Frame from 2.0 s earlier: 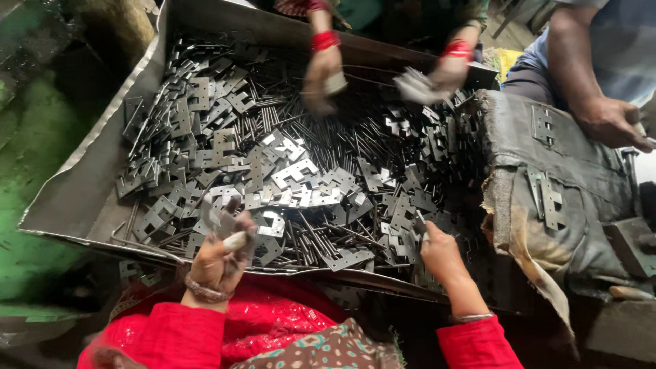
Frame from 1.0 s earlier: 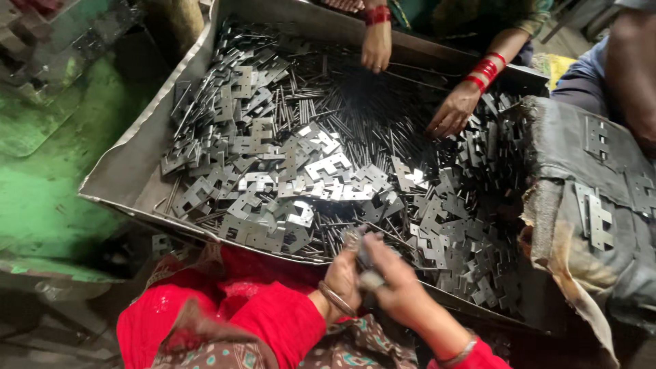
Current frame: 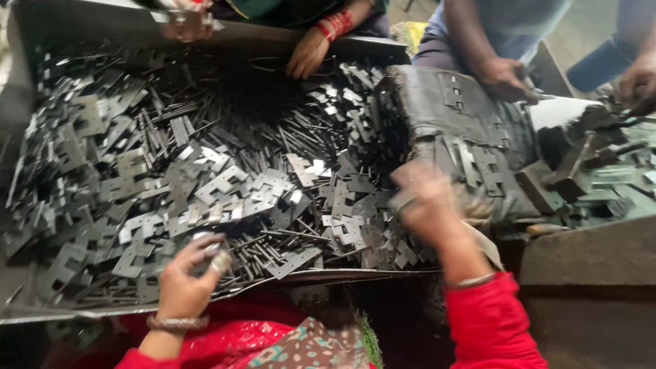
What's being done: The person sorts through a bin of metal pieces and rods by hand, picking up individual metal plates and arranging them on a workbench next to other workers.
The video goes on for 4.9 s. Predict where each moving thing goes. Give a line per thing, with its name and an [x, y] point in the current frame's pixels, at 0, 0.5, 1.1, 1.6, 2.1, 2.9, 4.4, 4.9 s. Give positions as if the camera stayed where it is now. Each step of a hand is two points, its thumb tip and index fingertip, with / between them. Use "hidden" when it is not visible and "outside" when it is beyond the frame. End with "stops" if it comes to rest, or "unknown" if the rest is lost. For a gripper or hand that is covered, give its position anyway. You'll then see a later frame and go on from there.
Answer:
notched metal hinge plate: hidden [357, 232] [355, 226] [357, 229] [315, 240] [398, 179] [496, 169] [496, 169]
notched metal hinge plate: hidden hidden [237, 231] [270, 233] [267, 259] hidden hidden hidden
left hand: [220, 260]/[216, 257] [235, 233]/[240, 227] [240, 226]/[241, 223] [270, 239]/[270, 235] [255, 238]/[270, 228] [189, 282]/[178, 269] [255, 258]/[259, 255] [249, 261]/[256, 252]
right hand: [411, 200]/[413, 182] [361, 247]/[364, 212] [360, 238]/[357, 222] [364, 240]/[360, 219] [333, 252]/[323, 226] [408, 201]/[409, 175] [334, 258]/[330, 235] [356, 227]/[351, 219]

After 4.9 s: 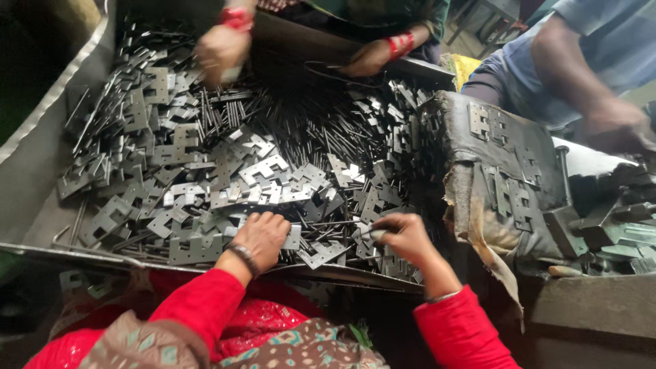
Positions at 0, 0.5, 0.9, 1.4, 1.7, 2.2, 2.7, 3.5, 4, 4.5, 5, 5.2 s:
notched metal hinge plate: [287, 236] [238, 220] [267, 236] [317, 231] hidden hidden hidden hidden hidden hidden hidden hidden
notched metal hinge plate: [371, 234] [370, 206] [372, 223] [316, 216] [400, 204] [467, 197] [500, 177] [496, 196] [496, 196] [496, 196] hidden hidden
notched metal hinge plate: hidden hidden hidden hidden hidden hidden hidden [295, 231] [278, 236] [298, 245] [313, 260] [288, 256]
notched metal hinge plate: hidden hidden hidden hidden hidden hidden hidden [369, 238] [361, 212] [304, 250] [326, 256] [300, 261]
left hand: [274, 239]/[282, 232] [233, 202]/[242, 196] [278, 230]/[280, 210] [309, 241]/[305, 213] [234, 247]/[240, 221] [246, 249]/[255, 236] [189, 207]/[178, 185] [290, 231]/[294, 228] [285, 220]/[295, 209] [277, 221]/[301, 221] [314, 244]/[331, 236] [278, 240]/[311, 241]
right hand: [379, 231]/[375, 222] [360, 218]/[377, 204] [381, 228]/[374, 209] [339, 233]/[331, 208] [406, 225]/[401, 202] [462, 221]/[473, 198] [492, 203]/[503, 175] [368, 251]/[367, 221] [368, 208]/[364, 192] [313, 278]/[301, 244] [347, 265]/[337, 254] [313, 293]/[293, 262]

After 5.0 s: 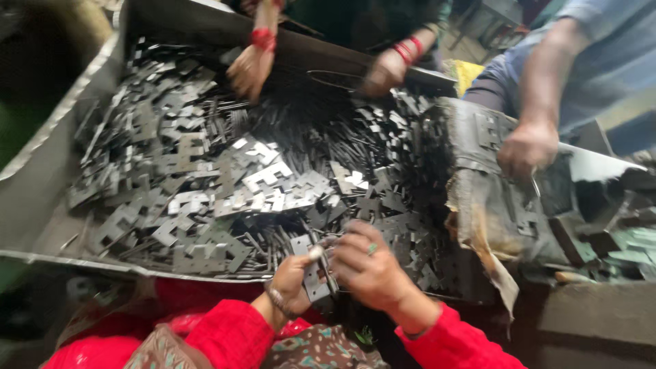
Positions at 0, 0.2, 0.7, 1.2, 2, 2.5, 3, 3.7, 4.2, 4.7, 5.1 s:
notched metal hinge plate: [311, 269] [285, 265] hidden hidden hidden hidden hidden hidden hidden hidden hidden
notched metal hinge plate: [324, 264] [298, 271] [406, 220] [485, 204] [504, 204] hidden hidden hidden hidden hidden hidden
notched metal hinge plate: hidden hidden hidden hidden [279, 240] [277, 260] [251, 236] [300, 253] hidden hidden hidden
notched metal hinge plate: hidden hidden hidden hidden [397, 253] [382, 232] [370, 235] [312, 262] [530, 188] [512, 209] hidden
left hand: [312, 252]/[329, 244] [277, 250]/[309, 250] [344, 261]/[340, 232] [301, 266]/[308, 257] [272, 242]/[272, 233] [272, 255]/[282, 253] [256, 219]/[263, 214] [302, 249]/[312, 240] [228, 256]/[212, 253] [273, 240]/[267, 233] [279, 234]/[276, 229]
right hand: [344, 274]/[333, 263] [310, 303]/[290, 272] [417, 239]/[412, 214] [483, 218]/[494, 194] [397, 267]/[394, 241] [399, 231]/[397, 222] [375, 258]/[370, 230] [318, 279]/[309, 248] [520, 206]/[528, 182] [368, 234]/[372, 211] [384, 224]/[384, 215]

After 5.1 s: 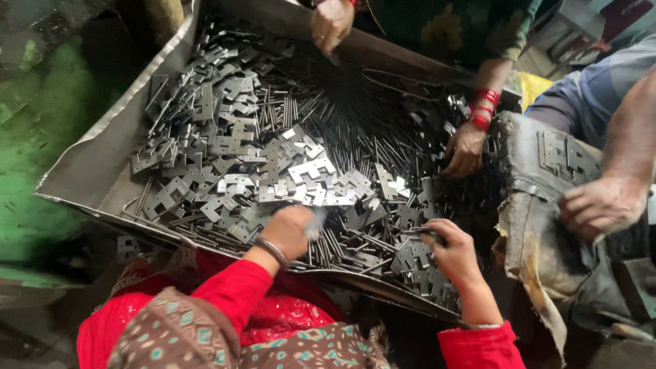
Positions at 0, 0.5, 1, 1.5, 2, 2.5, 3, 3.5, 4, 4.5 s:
notched metal hinge plate: [420, 232] [415, 225] [365, 230] [594, 238] [575, 243] [575, 243] [575, 243] hidden hidden hidden
notched metal hinge plate: [311, 221] [305, 214] [358, 243] hidden hidden hidden hidden hidden hidden hidden
notched metal hinge plate: hidden hidden hidden hidden [298, 220] [268, 202] [298, 215] [329, 254] hidden hidden
notched metal hinge plate: hidden hidden hidden hidden hidden [421, 256] [435, 228] [382, 231] [395, 229] [607, 240]
left hand: [317, 228]/[315, 223] [330, 221]/[334, 216] [365, 248]/[358, 227] [282, 243]/[274, 214] [295, 229]/[306, 217] [273, 186]/[276, 174] [307, 219]/[302, 215] [328, 230]/[347, 226] [305, 242]/[292, 230] [273, 240]/[256, 214]
right hand: [422, 238]/[424, 229] [416, 240]/[425, 215] [375, 257]/[371, 233] [577, 242]/[594, 221] [435, 259]/[420, 233] [429, 262]/[433, 245] [433, 224]/[431, 222] [379, 251]/[386, 207] [408, 252]/[406, 223] [605, 262]/[625, 235]

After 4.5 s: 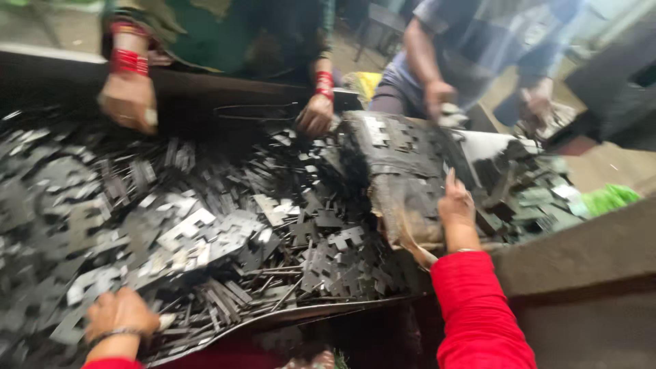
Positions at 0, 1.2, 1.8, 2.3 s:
notched metal hinge plate: [449, 176] [414, 195] stops
notched metal hinge plate: hidden [333, 196] [285, 258] [284, 250]
notched metal hinge plate: hidden [186, 280] [139, 276] [220, 293]
left hand: [162, 319]/[129, 301] [195, 283]/[194, 269] [163, 273]/[165, 262] [210, 274]/[225, 263]
right hand: [452, 195]/[454, 169] [346, 208]/[346, 206] [298, 264]/[285, 251] [287, 271]/[280, 244]

